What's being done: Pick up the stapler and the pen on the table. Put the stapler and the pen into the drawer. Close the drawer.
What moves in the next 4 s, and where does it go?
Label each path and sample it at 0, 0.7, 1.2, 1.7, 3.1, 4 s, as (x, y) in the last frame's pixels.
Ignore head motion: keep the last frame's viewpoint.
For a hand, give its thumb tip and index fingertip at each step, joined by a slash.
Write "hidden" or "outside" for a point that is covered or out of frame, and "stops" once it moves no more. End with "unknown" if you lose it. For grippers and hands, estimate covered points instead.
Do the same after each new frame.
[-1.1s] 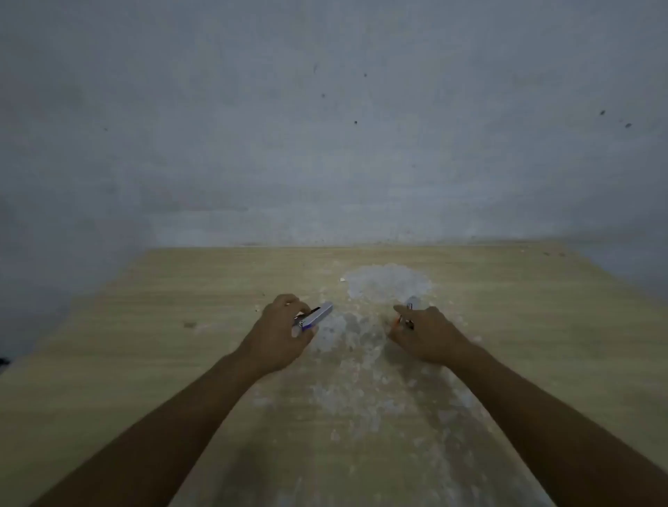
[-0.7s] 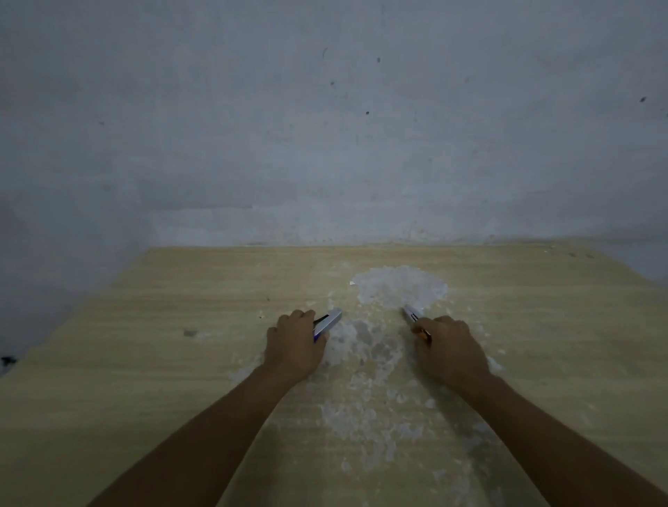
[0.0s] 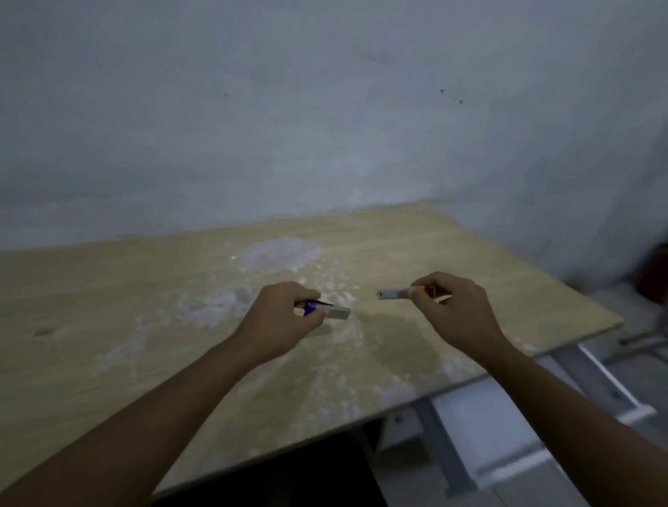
silver and purple stapler: (324, 310) (507, 416) (500, 420) (514, 435) (478, 386) hidden
silver and orange stapler: (405, 293) (545, 402) (531, 396) (541, 417) (541, 417) hidden
white desk drawer: (527, 416) (527, 416) (527, 416) (527, 416) (497, 391) (445, 406)
left hand: (324, 306)/(320, 289) (523, 420)/(520, 401) (513, 419)/(500, 415) (524, 425)/(521, 412) (453, 362)/(450, 334) (457, 360)/(451, 335)
right hand: (415, 289)/(412, 294) (545, 399)/(538, 402) (534, 407)/(530, 405) (607, 448)/(612, 438) (522, 393)/(531, 390) (473, 378)/(479, 362)

